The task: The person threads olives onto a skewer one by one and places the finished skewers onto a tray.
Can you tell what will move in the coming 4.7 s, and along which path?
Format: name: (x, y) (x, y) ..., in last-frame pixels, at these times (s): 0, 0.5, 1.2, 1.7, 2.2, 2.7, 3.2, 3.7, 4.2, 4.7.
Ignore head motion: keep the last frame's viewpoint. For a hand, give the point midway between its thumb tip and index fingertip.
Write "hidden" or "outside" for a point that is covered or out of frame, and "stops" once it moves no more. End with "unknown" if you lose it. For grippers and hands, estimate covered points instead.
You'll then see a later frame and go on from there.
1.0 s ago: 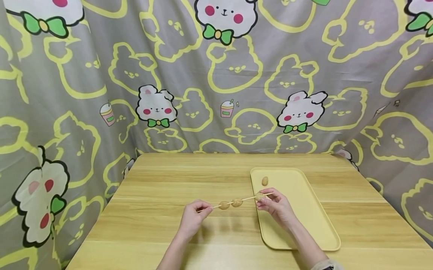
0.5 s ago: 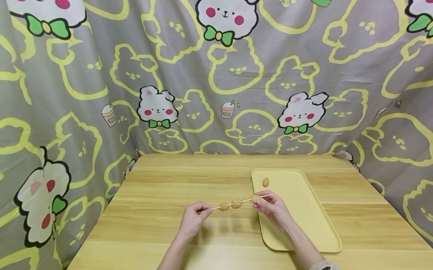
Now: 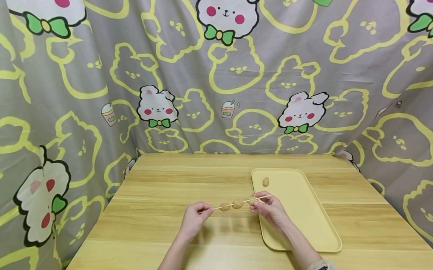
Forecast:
wooden skewer with olives: (232, 204) (232, 204) (233, 205) (228, 202) (226, 202) (224, 201) stops
yellow-green olive: (254, 200) (252, 201) (250, 202) (245, 199) (241, 198) (237, 197) stops
left hand: (213, 213) (214, 213) (214, 213) (208, 211) (204, 211) (202, 210) stops
right hand: (255, 202) (254, 203) (254, 203) (267, 197) (281, 183) (277, 178) (270, 175) (267, 179) (269, 181) (272, 183)

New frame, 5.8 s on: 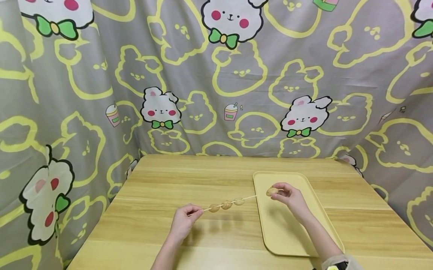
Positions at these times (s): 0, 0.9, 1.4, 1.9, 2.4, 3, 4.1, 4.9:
wooden skewer with olives: (226, 205) (227, 205) (228, 205) (228, 205) (228, 205) (229, 207) (235, 208) (248, 213)
yellow-green olive: (239, 202) (240, 202) (240, 203) (240, 203) (240, 203) (242, 205) (248, 202) (259, 200)
yellow-green olive: (271, 192) (268, 194) (266, 195) (264, 196) (262, 196) (260, 199) (261, 195) (266, 189)
left hand: (203, 214) (204, 214) (204, 214) (205, 214) (205, 215) (206, 216) (213, 220) (234, 237)
right hand: (273, 193) (270, 197) (268, 196) (266, 198) (264, 198) (261, 200) (263, 196) (269, 188)

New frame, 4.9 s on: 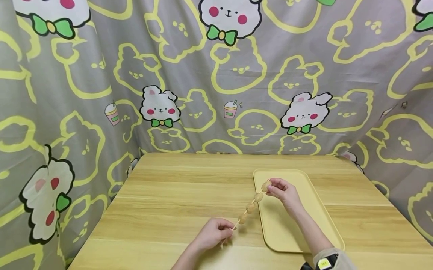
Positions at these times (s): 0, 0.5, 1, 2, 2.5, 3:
wooden skewer with olives: (248, 211) (255, 216) (260, 212) (275, 193) (284, 198) (283, 205)
yellow-green olive: (258, 197) (262, 197) (264, 193) (274, 176) (279, 182) (278, 190)
yellow-green olive: (266, 186) (266, 185) (267, 181) (274, 166) (278, 172) (276, 181)
left hand: (234, 234) (249, 244) (257, 237) (280, 215) (292, 220) (293, 223)
right hand: (269, 186) (270, 183) (285, 183) (346, 227) (345, 236) (344, 236)

